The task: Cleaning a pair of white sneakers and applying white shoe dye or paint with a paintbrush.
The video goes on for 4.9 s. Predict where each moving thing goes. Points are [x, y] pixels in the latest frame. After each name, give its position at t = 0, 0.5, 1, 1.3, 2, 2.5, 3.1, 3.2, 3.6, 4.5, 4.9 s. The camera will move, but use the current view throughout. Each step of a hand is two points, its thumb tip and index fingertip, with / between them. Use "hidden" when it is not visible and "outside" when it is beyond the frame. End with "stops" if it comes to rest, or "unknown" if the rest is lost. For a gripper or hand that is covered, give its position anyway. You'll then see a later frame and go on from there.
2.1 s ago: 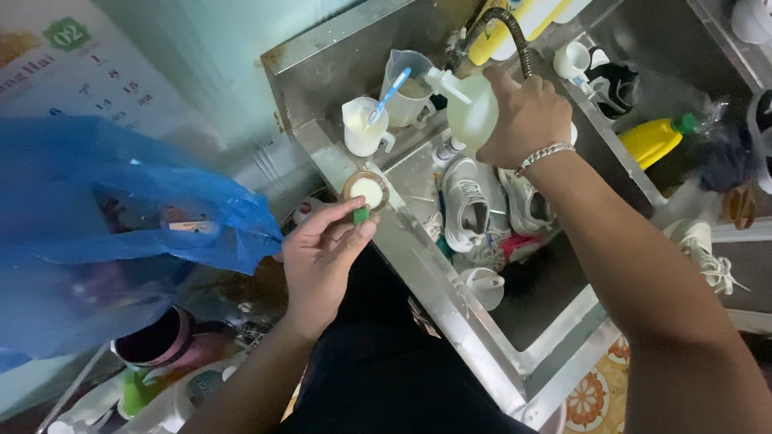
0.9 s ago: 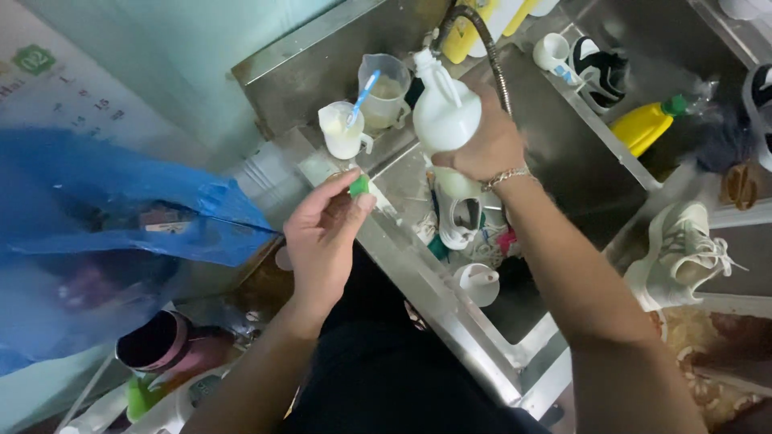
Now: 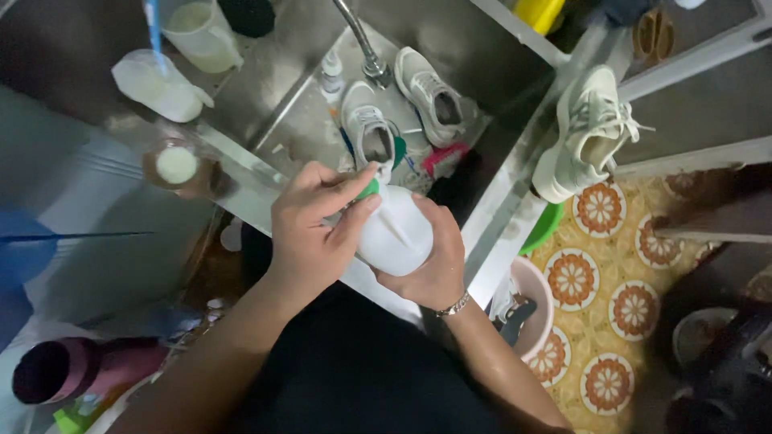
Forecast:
white plastic bottle with handle: [393, 229] [408, 227] [408, 248] [458, 176] [396, 73] [402, 95] [409, 109] stops
green bottle cap: [368, 188] [392, 172] [388, 167] [490, 127] [390, 31] [407, 67] [423, 85] stops
white mesh sneaker: [368, 130] [368, 130] [368, 130] [368, 130] [364, 150] [358, 139] [334, 131] [325, 134] [310, 140] [314, 154] [322, 154]
blue paintbrush with orange bristles: [346, 140] [346, 140] [346, 140] [346, 140] [346, 140] hidden hidden hidden [370, 161] [467, 181] [465, 181]
left hand: [374, 202]/[374, 170] [389, 195]/[386, 172] [408, 215]/[402, 154] [383, 159]/[374, 143] [359, 171]/[357, 173] [345, 146]/[358, 147] [304, 162]/[333, 161] [298, 159]/[328, 160] [285, 155]/[328, 152] [288, 161]/[328, 165] [294, 172]/[324, 166]
right hand: [378, 263]/[415, 197] [380, 256]/[428, 201] [390, 288]/[415, 216] [429, 210]/[491, 161] [384, 102]/[417, 53] [383, 122]/[422, 84] [352, 178]/[367, 171] [350, 181]/[367, 169] [378, 175]/[389, 170] [467, 177]/[462, 165] [479, 176]/[468, 169]

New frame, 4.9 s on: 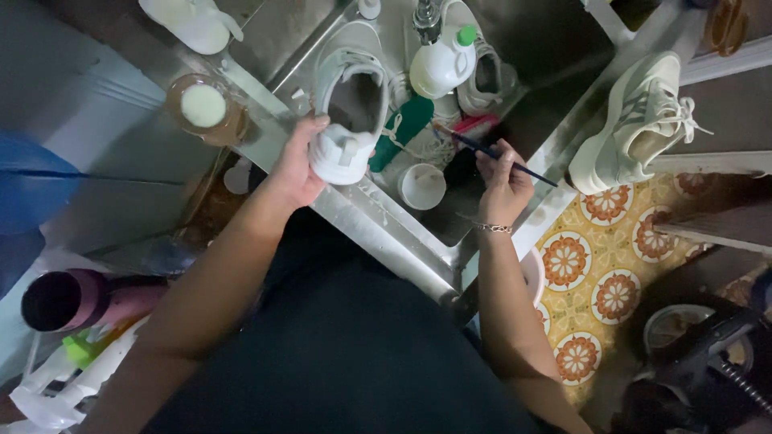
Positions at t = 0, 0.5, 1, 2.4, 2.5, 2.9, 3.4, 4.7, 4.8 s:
white mesh sneaker: [351, 104] [350, 97] [339, 87] [347, 91] [345, 90] [331, 103] [357, 85] [354, 91] [350, 90]
blue paintbrush with orange bristles: [496, 156] [445, 155] [408, 156] outside outside outside [463, 9] [443, 28] [441, 22]
left hand: [320, 118]/[351, 118] [309, 115]/[349, 110] [304, 112]/[348, 113] [332, 131]/[345, 127] [331, 129]/[345, 132] [316, 135]/[325, 109] [334, 146]/[346, 147] [333, 147]/[338, 100] [331, 146]/[338, 98]
right hand: [508, 153]/[497, 144] [412, 137]/[407, 132] [376, 148]/[378, 135] outside outside outside [480, 2]/[502, 3] [443, 20]/[469, 21] [438, 19]/[462, 22]

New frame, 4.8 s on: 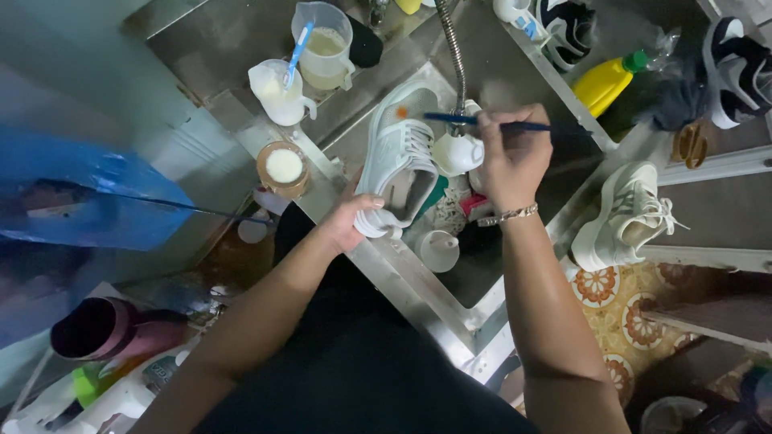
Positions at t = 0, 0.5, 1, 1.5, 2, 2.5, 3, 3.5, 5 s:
white mesh sneaker: [401, 159] [403, 159] [402, 162] [394, 175] [392, 160] [394, 156] [395, 155] [389, 155] [384, 154]
blue paintbrush with orange bristles: [492, 122] [477, 131] [484, 129] [390, 33] [471, 44] [533, 125] [519, 143] [523, 167] [425, 41]
left hand: [377, 203]/[382, 163] [380, 203]/[384, 165] [381, 204]/[385, 167] [370, 204]/[379, 206] [361, 199]/[373, 197] [358, 198]/[378, 190] [354, 195]/[388, 181] [349, 188]/[392, 177] [350, 185]/[381, 183]
right hand: [485, 117]/[504, 122] [478, 122]/[498, 126] [479, 121]/[495, 125] [380, 30]/[392, 27] [481, 39]/[494, 44] [535, 119]/[548, 126] [529, 138]/[541, 146] [526, 156]/[538, 163] [422, 38]/[436, 40]

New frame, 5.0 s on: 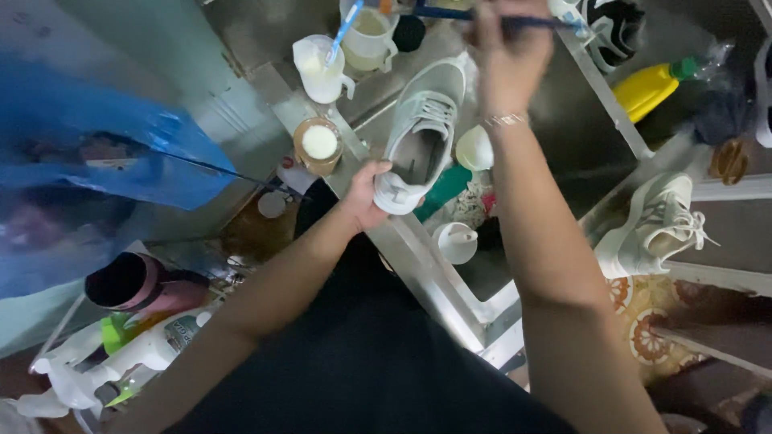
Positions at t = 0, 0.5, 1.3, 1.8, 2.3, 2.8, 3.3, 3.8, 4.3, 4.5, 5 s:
blue paintbrush with orange bristles: [485, 17] [539, 172] [545, 218] [549, 211] [536, 222] [517, 230] [509, 230] [512, 236] [494, 237] [519, 235] [514, 223]
left hand: [385, 163]/[415, 165] [388, 160]/[419, 160] [391, 165]/[407, 160] [393, 170]/[403, 167] [394, 168]/[400, 167] [395, 157]/[405, 159] [393, 148]/[413, 157] stops
right hand: [483, 14]/[497, 17] [557, 172]/[574, 179] [541, 210]/[560, 217] [546, 207]/[565, 214] [552, 219]/[567, 223] [533, 230]/[550, 233] [517, 232]/[533, 239] [518, 237]/[534, 244] [506, 239]/[523, 247] [528, 235]/[542, 243] [532, 227]/[544, 232]

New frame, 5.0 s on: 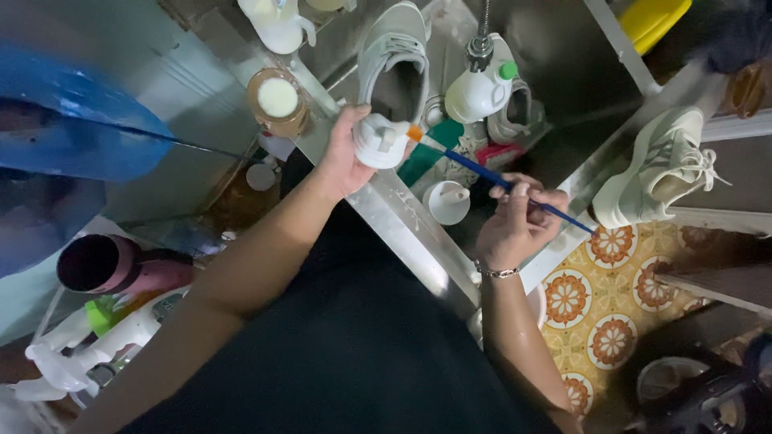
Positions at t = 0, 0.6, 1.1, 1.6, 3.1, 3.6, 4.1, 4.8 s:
white mesh sneaker: [392, 84] [397, 83] [393, 104] [404, 90] [413, 92] [412, 89] [405, 85] [409, 82]
blue paintbrush with orange bristles: [501, 182] [520, 83] outside [549, 52] [516, 72] [511, 75] [558, 156] [470, 164]
right hand: [520, 186]/[534, 190] [551, 93]/[569, 104] outside [574, 40]/[590, 48] [516, 69]/[533, 75] [521, 69]/[538, 78] [579, 149]/[590, 164] [453, 155]/[465, 160]

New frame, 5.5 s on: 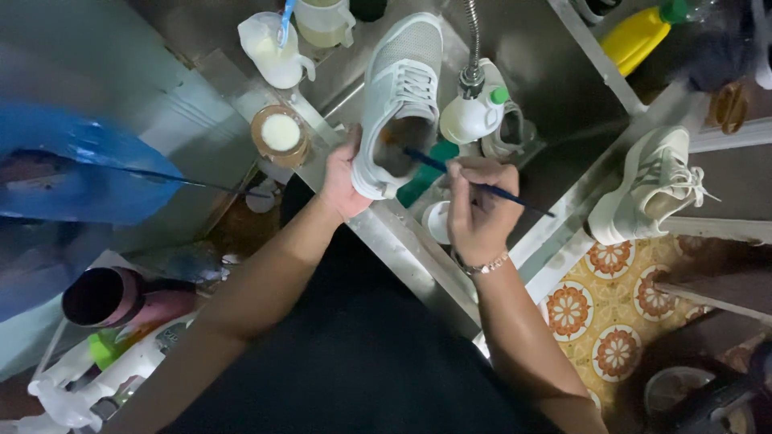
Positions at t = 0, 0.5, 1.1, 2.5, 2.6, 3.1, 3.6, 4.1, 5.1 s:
blue paintbrush with orange bristles: [467, 176] [486, 180] [498, 169] [441, 3] outside outside [502, 157] [508, 175] [515, 159]
left hand: [357, 126]/[389, 125] [361, 127]/[391, 120] [370, 119]/[392, 112] stops
right hand: [460, 170]/[473, 174] [474, 170]/[485, 172] [490, 163]/[500, 166] outside/[458, 1] outside outside [530, 149]/[534, 160] [536, 172]/[544, 181] [528, 152]/[543, 163]

